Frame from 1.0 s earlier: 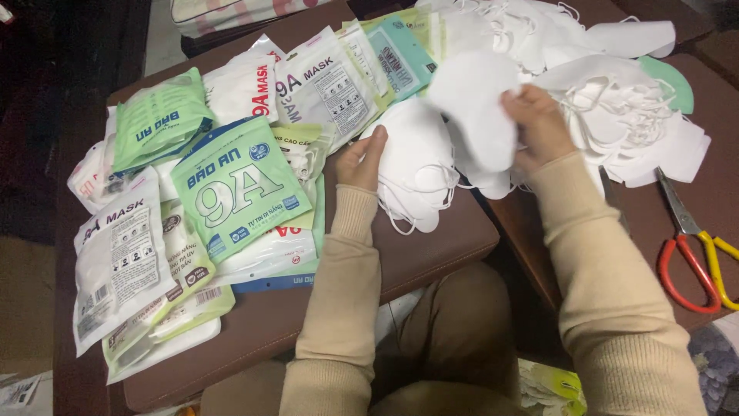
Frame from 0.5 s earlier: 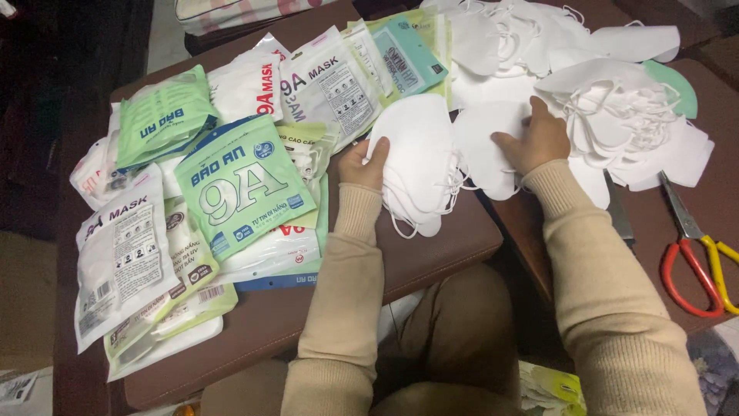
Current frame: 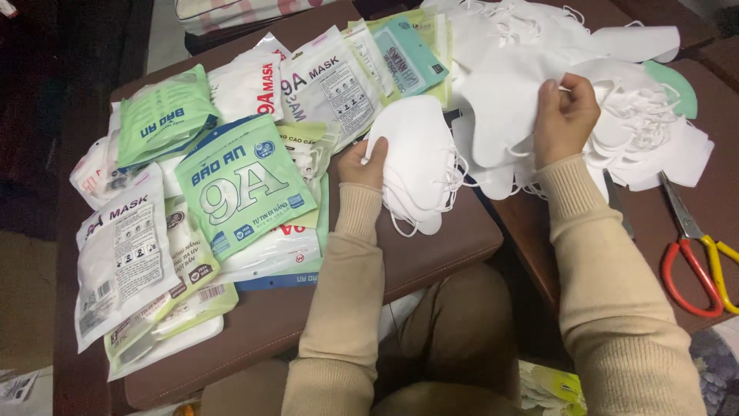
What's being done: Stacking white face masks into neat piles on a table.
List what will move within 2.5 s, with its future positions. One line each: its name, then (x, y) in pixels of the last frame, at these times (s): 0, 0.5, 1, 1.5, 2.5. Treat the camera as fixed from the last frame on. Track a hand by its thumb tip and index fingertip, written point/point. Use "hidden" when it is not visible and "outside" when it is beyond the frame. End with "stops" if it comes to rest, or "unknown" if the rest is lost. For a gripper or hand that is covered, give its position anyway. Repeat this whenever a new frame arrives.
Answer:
stack of white face masks: (416, 169) (417, 167) (415, 165) (419, 177) (367, 125)
white face mask: (503, 113) (489, 149) (508, 116) (431, 143) (446, 142)
left hand: (384, 140)/(387, 138) (390, 133)/(389, 138) (386, 138)/(379, 137) (414, 141)/(395, 130) (348, 133)/(344, 126)
right hand: (551, 80)/(556, 80) (486, 106)/(493, 97) (537, 89)/(547, 82) (467, 113)/(471, 110) (443, 145)/(465, 100)

